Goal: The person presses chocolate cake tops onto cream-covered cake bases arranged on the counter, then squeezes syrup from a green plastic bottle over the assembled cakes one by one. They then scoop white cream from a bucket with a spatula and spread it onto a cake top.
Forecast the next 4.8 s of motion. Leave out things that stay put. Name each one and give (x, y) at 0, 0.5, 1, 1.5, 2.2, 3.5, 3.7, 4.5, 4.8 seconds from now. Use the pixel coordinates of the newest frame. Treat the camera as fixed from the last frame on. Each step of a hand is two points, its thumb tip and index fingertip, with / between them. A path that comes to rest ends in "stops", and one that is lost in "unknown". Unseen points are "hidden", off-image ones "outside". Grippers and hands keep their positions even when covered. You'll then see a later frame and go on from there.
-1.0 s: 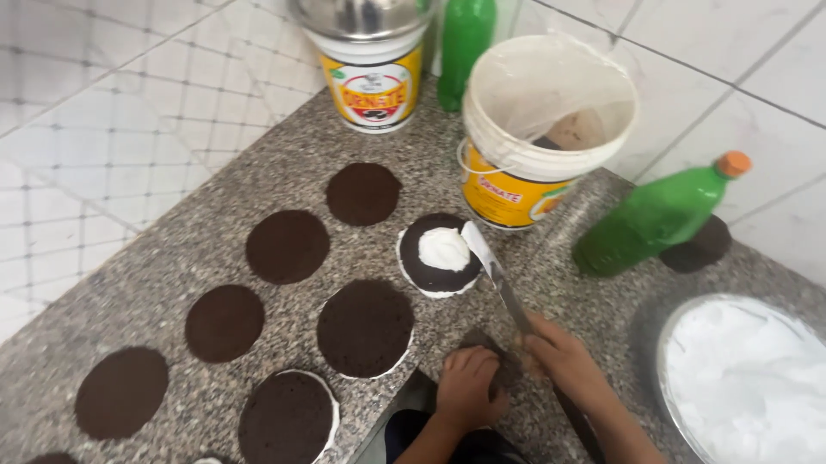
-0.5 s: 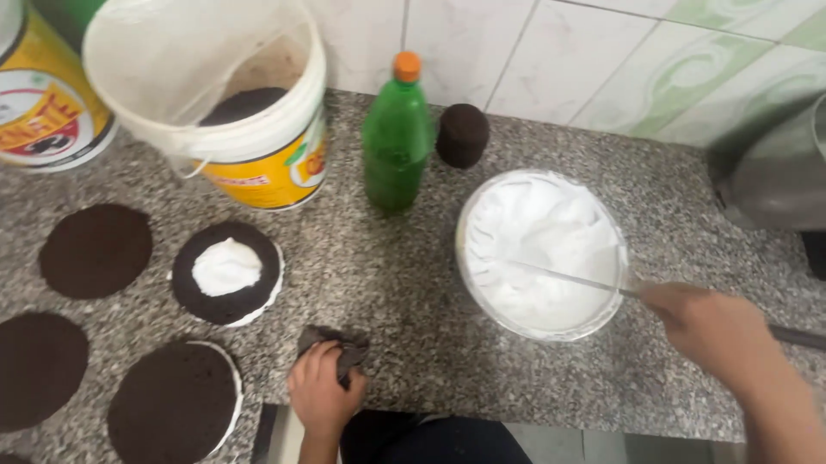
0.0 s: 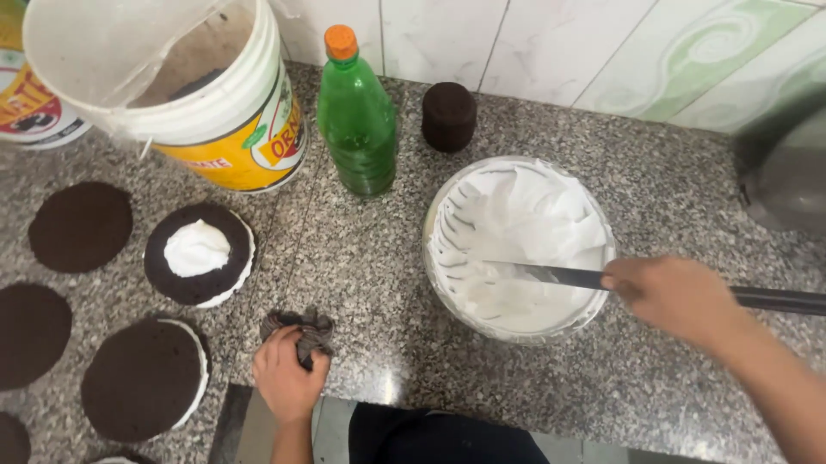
long metal spatula with dark handle: (619, 282) (620, 288) (559, 344) (267, 284) (254, 275) (249, 261) (248, 267) (235, 251) (252, 242)
left hand: (315, 350)/(300, 333) (317, 348)/(299, 331) (322, 350)/(309, 327) (315, 368)/(304, 331) (310, 362)/(305, 341) (303, 340)/(295, 338) (309, 341)/(301, 337) (313, 337)/(307, 337) (317, 340)/(311, 337)
right hand: (608, 290)/(605, 296) (602, 294)/(598, 293) (566, 337)/(560, 336) (285, 318)/(271, 274) (276, 293)/(261, 262) (259, 285)/(247, 256) (263, 285)/(242, 252) (244, 277)/(226, 245) (264, 263)/(248, 234)

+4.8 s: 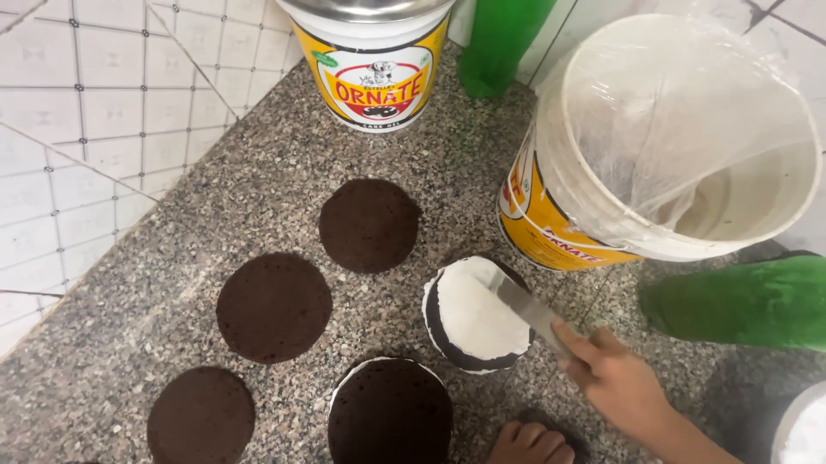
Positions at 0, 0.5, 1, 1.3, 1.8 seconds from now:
long metal spatula with dark handle: (558, 335) (562, 356) (577, 358) (579, 380) (567, 412)
right hand: (565, 367)/(555, 323) (569, 389)/(561, 343) (583, 401)/(574, 355) (585, 423)/(571, 372) (579, 451)/(571, 403)

